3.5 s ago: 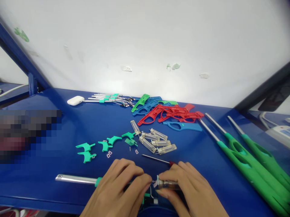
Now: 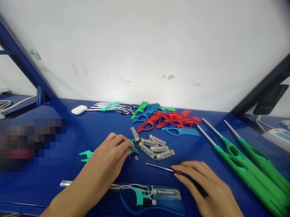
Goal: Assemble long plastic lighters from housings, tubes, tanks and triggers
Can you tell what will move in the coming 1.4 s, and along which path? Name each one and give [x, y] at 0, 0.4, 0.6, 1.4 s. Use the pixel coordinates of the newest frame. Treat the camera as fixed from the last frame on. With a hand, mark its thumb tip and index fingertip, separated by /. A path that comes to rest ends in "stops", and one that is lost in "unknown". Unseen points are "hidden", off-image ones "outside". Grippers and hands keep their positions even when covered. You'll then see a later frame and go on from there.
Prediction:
small metal screw: [130, 157] [126, 160] [125, 163] [131, 169]
left hand: [129, 147]/[134, 150] [114, 143]/[119, 141] [100, 142]/[106, 139] [104, 142]/[106, 139]
right hand: [180, 173]/[172, 168] [180, 173]/[174, 164] [182, 171]/[175, 164] [190, 134]/[185, 128]

